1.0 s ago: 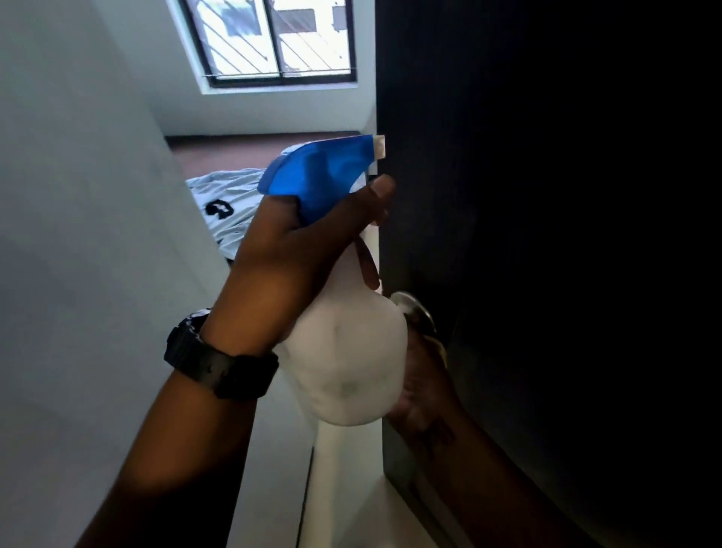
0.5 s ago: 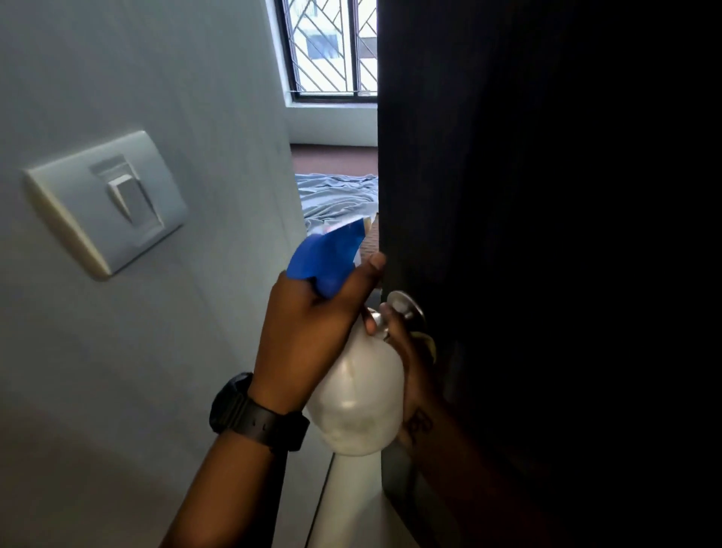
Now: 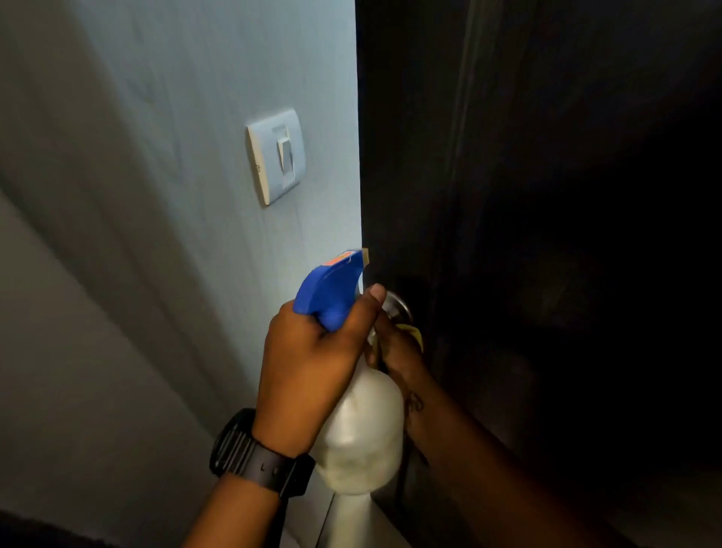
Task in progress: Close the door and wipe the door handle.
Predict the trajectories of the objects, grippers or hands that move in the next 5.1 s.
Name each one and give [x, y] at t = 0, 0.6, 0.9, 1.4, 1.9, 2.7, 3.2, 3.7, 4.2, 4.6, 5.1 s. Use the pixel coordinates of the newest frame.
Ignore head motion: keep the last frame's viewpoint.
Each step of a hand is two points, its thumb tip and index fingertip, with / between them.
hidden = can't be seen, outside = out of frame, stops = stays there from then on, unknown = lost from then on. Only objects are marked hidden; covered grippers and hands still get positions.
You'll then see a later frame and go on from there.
white spray bottle with blue trigger head: [354, 390] outside outside hidden hidden hidden hidden hidden hidden hidden hidden
yellow rag: [412, 333] [341, 410] [297, 477] outside outside outside outside outside outside hidden hidden
dark wooden door with silver knob: [536, 260] [496, 272] [477, 291] [516, 330] [578, 397] [593, 404] [556, 413] stops
left hand: [383, 287]/[366, 283] [271, 512]/[247, 468] outside unknown
right hand: [367, 306]/[363, 332] [282, 383]/[287, 433] [228, 468]/[235, 485] outside/[169, 545] outside outside outside outside outside unknown

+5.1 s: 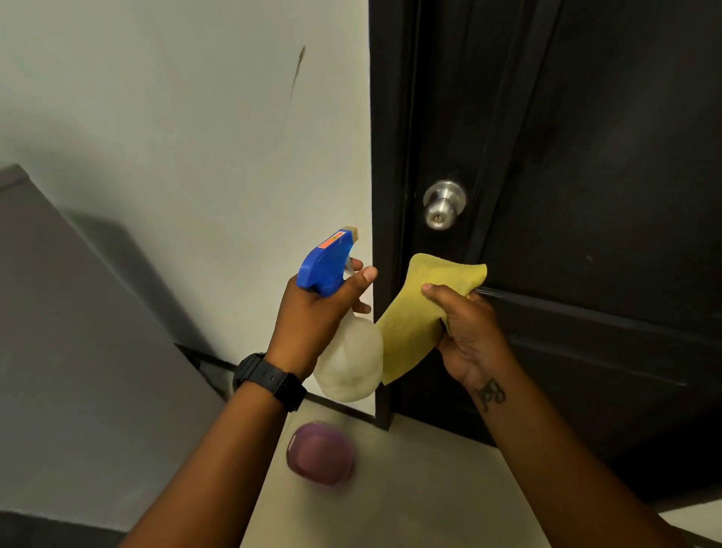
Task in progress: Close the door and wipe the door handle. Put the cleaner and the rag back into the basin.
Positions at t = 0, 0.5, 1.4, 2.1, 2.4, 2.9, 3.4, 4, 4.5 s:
white spray bottle with blue trigger head: [345, 330] [278, 340] [297, 437] [304, 448] stops
yellow rag: [420, 311] [333, 344] [325, 443] [327, 446] [333, 438] [332, 447] [329, 447] [334, 459] [338, 457]
left hand: [372, 268]/[358, 245] [286, 329]/[287, 304] [298, 439]/[294, 427] [302, 450]/[297, 442] [304, 451]/[298, 441] [307, 450]/[300, 437] [304, 446]/[301, 441] stops
right hand: [422, 286]/[433, 276] [335, 334]/[345, 328] [326, 434]/[335, 436] [340, 444]/[344, 442] [348, 440]/[348, 435] [336, 460]/[342, 456] [334, 443]/[341, 442] [341, 458]/[349, 453] [320, 478]/[331, 469]

